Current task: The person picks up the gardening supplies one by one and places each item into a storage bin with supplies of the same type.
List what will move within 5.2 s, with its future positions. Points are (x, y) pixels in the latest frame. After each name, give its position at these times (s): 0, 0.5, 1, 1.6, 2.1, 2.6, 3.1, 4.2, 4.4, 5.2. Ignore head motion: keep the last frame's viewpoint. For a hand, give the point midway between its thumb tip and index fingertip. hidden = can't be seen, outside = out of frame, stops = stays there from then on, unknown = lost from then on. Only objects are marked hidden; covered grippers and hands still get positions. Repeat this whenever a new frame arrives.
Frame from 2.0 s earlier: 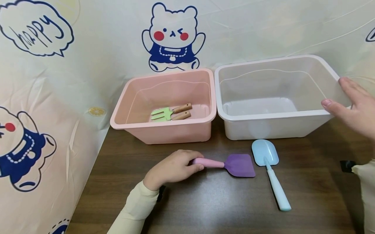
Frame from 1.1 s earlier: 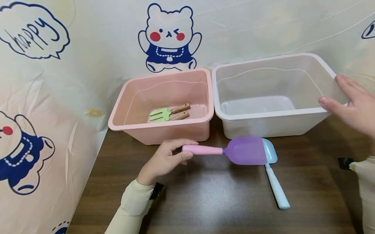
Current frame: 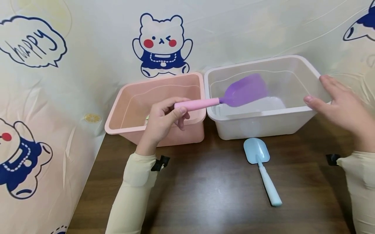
purple shovel with pink handle: (224, 100) (247, 66) (263, 53) (272, 41) (280, 43) (276, 63) (260, 94) (267, 108) (265, 108) (262, 109)
left hand: (183, 105) (200, 72) (218, 56) (230, 47) (241, 48) (242, 64) (237, 84) (249, 97) (251, 95) (297, 65)

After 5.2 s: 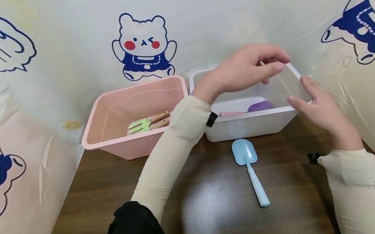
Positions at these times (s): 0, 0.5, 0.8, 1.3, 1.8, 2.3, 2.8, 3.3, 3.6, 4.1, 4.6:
light blue shovel: (250, 168) (250, 168) (250, 168) (243, 168) (239, 160) (241, 160) (245, 159) (254, 161) (262, 148) (281, 131) (296, 99)
left hand: (280, 68) (264, 153) (264, 193) (242, 198) (210, 172) (206, 165) (217, 156) (220, 154) (221, 145) (229, 128) (238, 99)

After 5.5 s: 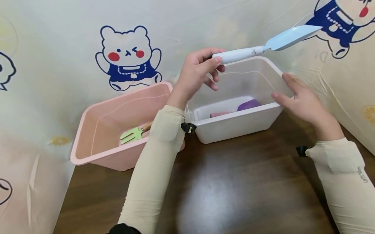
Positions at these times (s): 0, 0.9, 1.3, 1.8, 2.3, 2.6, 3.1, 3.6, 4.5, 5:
light blue shovel: (265, 47) (245, 53) (234, 75) (225, 97) (225, 97) (225, 91) (227, 103) (227, 100) (229, 110) (229, 110)
left hand: (219, 56) (211, 60) (207, 75) (205, 90) (205, 88) (205, 81) (204, 96) (206, 91) (230, 59) (197, 93)

